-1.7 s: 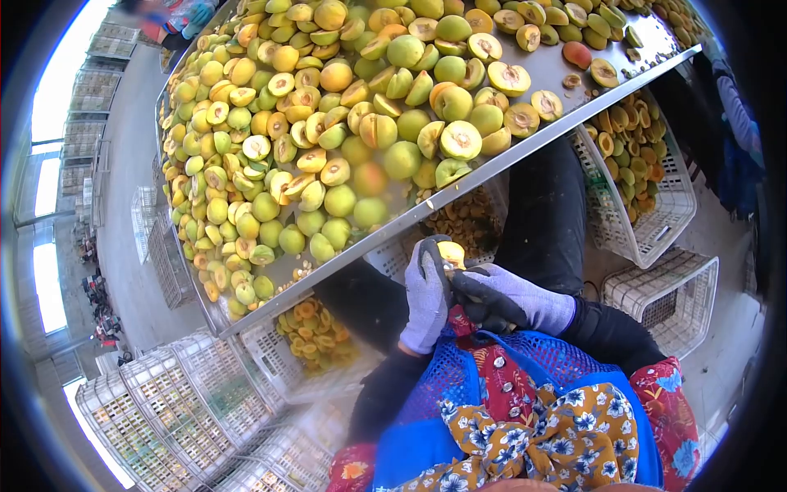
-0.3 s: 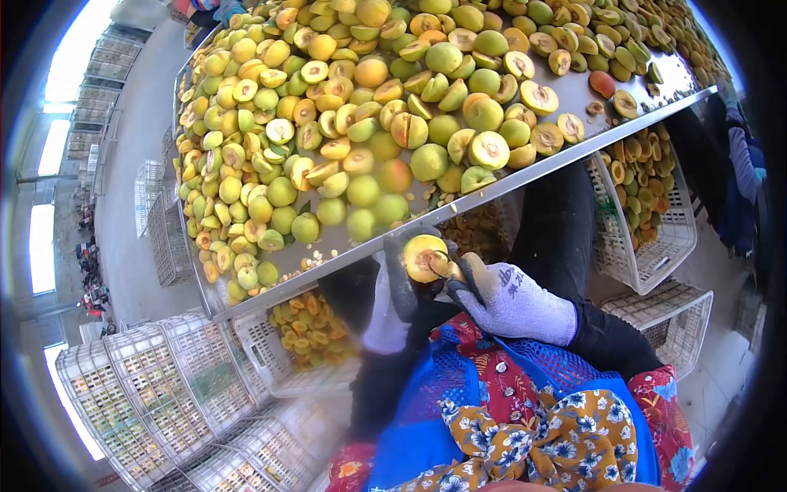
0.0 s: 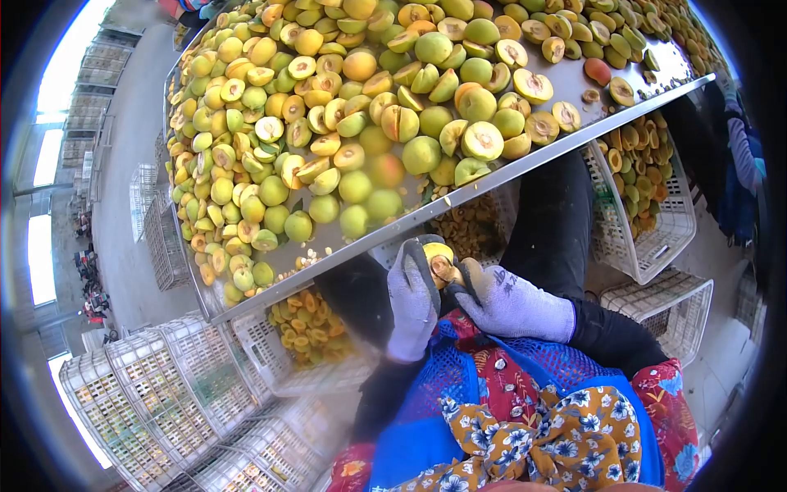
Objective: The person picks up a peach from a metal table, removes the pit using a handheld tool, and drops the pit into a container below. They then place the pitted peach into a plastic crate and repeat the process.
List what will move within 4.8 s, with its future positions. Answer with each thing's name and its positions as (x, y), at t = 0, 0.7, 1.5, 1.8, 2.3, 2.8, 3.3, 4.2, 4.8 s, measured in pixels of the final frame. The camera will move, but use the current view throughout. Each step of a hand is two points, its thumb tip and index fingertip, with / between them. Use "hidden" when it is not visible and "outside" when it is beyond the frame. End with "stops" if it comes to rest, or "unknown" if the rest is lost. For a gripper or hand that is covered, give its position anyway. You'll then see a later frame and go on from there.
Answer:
wooden-handled pitting tool: (456, 276) (501, 273) (478, 252) (455, 264) (471, 265) (472, 265) (487, 251) (480, 272) (493, 288)
green peach half: (354, 221) (354, 221) (358, 220) (432, 254) (451, 256) (447, 253) (449, 252) (462, 252) (471, 260)
left hand: (414, 245)/(435, 243) (433, 267)/(416, 246) (356, 226)/(351, 209) (394, 236)/(432, 225) (443, 246)/(440, 230) (445, 246)/(447, 232) (462, 256)/(443, 228) (443, 236)/(462, 233) (447, 243)/(474, 239)
right hand: (457, 298)/(466, 279) (498, 256)/(489, 290) (484, 272)/(484, 256) (464, 286)/(475, 266) (472, 289)/(487, 275) (475, 284)/(486, 270) (483, 270)/(492, 261) (477, 269)/(476, 303) (489, 270)/(491, 301)

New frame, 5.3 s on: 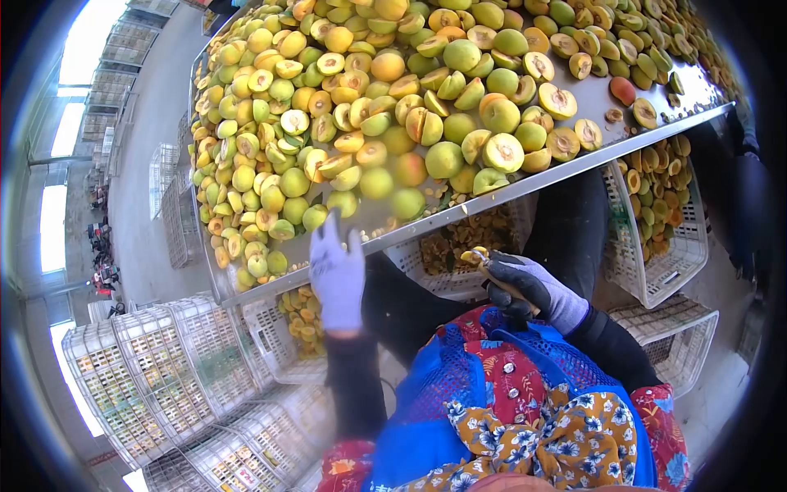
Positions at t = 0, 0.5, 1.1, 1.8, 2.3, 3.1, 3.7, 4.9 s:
wooden-handled pitting tool: (500, 282) (506, 283) (470, 280) (482, 291) (498, 272) (487, 281) (510, 296) (526, 274)
yellow-green peach half: (376, 183) (375, 212) (452, 272) (468, 275) (459, 266) (473, 262) (483, 265) (349, 283)
left hand: (356, 231)/(332, 211) (370, 214)/(372, 203) (440, 256)/(451, 246) (451, 254)/(458, 248) (473, 273)/(457, 243) (454, 257)/(467, 239) (458, 250)/(483, 243) (363, 271)/(341, 260)
right hand: (495, 260)/(480, 273) (502, 267)/(489, 277) (473, 303)/(487, 287) (479, 304)/(478, 313) (493, 293)/(507, 279) (482, 295)/(483, 303) (505, 272)/(503, 300) (520, 246)/(512, 273)

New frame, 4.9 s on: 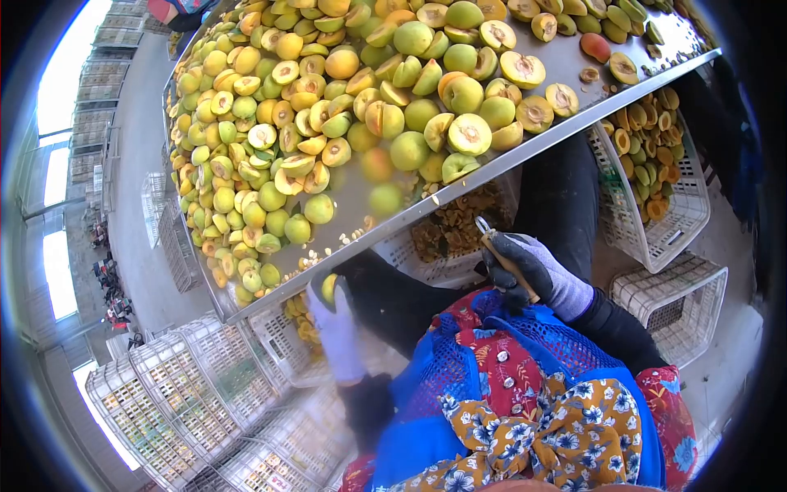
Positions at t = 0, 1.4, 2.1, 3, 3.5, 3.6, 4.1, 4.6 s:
wooden-handled pitting tool: (505, 262) (451, 281) (454, 274) (473, 295) (490, 275) (489, 280) (445, 260) (467, 299)
green peach half: (385, 199) (434, 266) (433, 261) (447, 260) hidden hidden hidden hidden
orange-red peach half: (376, 164) (376, 164) (376, 164) (376, 164) (376, 164) (376, 164) (414, 246) (440, 256)
left hand: (342, 277)/(320, 269) (405, 249)/(433, 246) (401, 254)/(427, 233) (416, 248)/(448, 238) (339, 240)/(311, 222) (379, 187)/(356, 160) (383, 226)/(412, 217) (409, 250)/(435, 237)
right hand: (496, 234)/(491, 262) (448, 296)/(456, 286) (459, 299)/(449, 279) (470, 267)/(469, 305) (477, 253)/(466, 272) (475, 256)/(466, 275) (454, 281)/(463, 261) (454, 280)/(456, 309)

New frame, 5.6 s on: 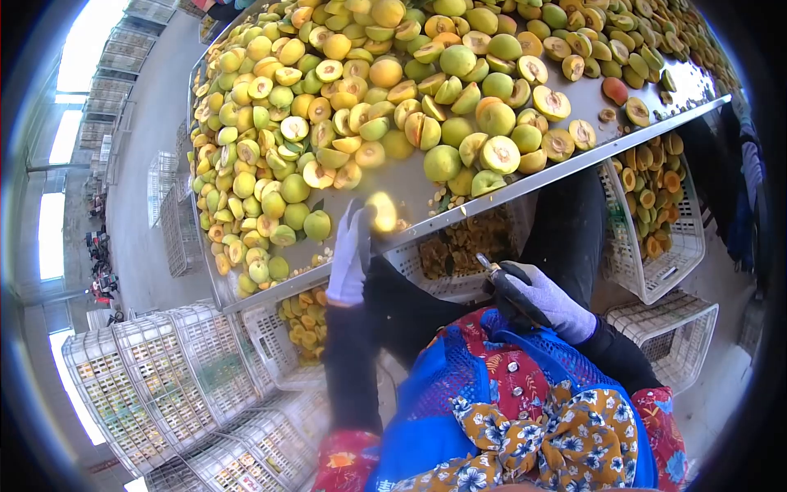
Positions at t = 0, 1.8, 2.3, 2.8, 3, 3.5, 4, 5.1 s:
wooden-handled pitting tool: (498, 274) hidden hidden hidden (514, 332) (501, 331) (500, 316) (492, 297)
yellow-green peach half: (380, 212) (492, 271) (568, 288) (531, 290) (501, 311) (441, 285) hidden hidden
left hand: (375, 211)/(375, 204) (490, 243)/(484, 233) (603, 252)/(587, 233) (527, 287)/(527, 278) (490, 294)/(502, 289) (407, 276)/(435, 270) (351, 182)/(329, 184) (453, 306)/(461, 284)
right hand: (496, 277)/(493, 295) (537, 310)/(511, 293) (579, 297)/(557, 298) (530, 305)/(520, 315) (509, 311)/(501, 332) (501, 306)/(496, 335) (488, 296)/(475, 303) (481, 316)/(496, 301)

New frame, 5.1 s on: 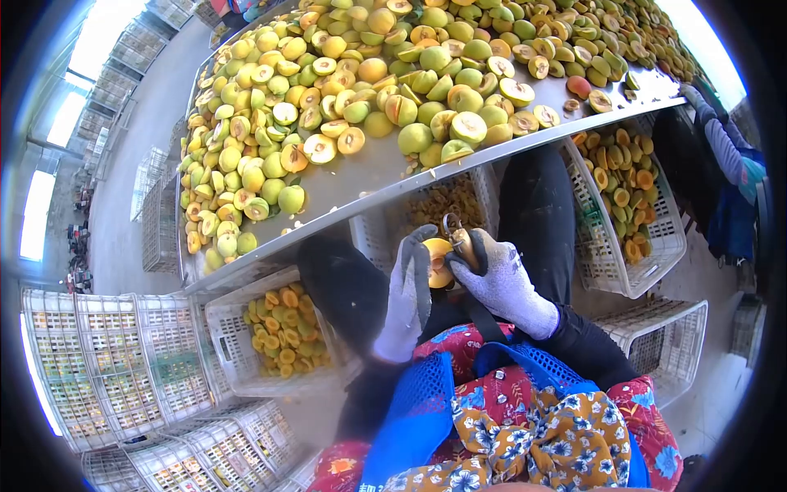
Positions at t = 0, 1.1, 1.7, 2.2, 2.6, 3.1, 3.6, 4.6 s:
wooden-handled pitting tool: (462, 244) (451, 293) (475, 306) (464, 259) (471, 256) (428, 245) (447, 267) (448, 267)
orange-yellow peach half: (437, 262) (436, 280) (451, 274) hidden hidden hidden hidden hidden
yellow peach half: (320, 149) (320, 149) (320, 149) (320, 149) (337, 148) (409, 231) (436, 245) (433, 250)
left hand: (420, 248)/(429, 232) (415, 271)/(427, 261) (425, 261)/(453, 250) (281, 221)/(259, 223) (341, 159)/(318, 141) (387, 216)/(409, 215) (414, 238)/(422, 237) (431, 247)/(430, 236)
right hand: (451, 264)/(467, 250) (452, 312)/(466, 302) (469, 281)/(468, 315) (454, 239)/(442, 251) (455, 234)/(451, 251) (433, 265)/(446, 251) (448, 281)/(450, 285) (447, 284)/(461, 276)

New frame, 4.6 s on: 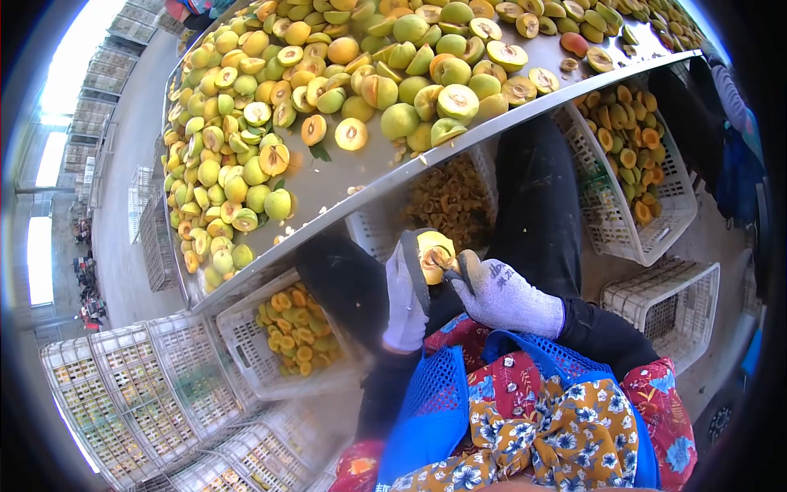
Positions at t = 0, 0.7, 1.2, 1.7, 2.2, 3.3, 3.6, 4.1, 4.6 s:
wooden-handled pitting tool: (451, 264) (472, 294) (463, 290) (465, 267) (458, 225) (459, 268) (456, 262) (449, 265) (456, 267)
yellow peach half: (433, 256) (451, 260) (442, 244) hidden hidden hidden hidden hidden hidden
yellow-green peach half: (350, 134) (350, 134) (350, 134) (350, 134) (382, 185) (445, 250) (441, 246) (436, 252) (438, 261)
left hand: (430, 247)/(428, 233) (432, 244)/(448, 242) (419, 236)/(435, 228) (299, 201)/(272, 197) (370, 163)/(383, 162) (419, 229)/(444, 230) (413, 228)/(436, 223) (407, 242)/(428, 226) (422, 242)/(436, 228)
right hand: (452, 285)/(467, 272) (459, 270)/(460, 301) (459, 268)/(453, 298) (452, 239)/(450, 274) (458, 247)/(461, 241) (451, 274)/(454, 299) (452, 271)/(455, 277) (448, 284)/(455, 274) (454, 285)/(455, 285)

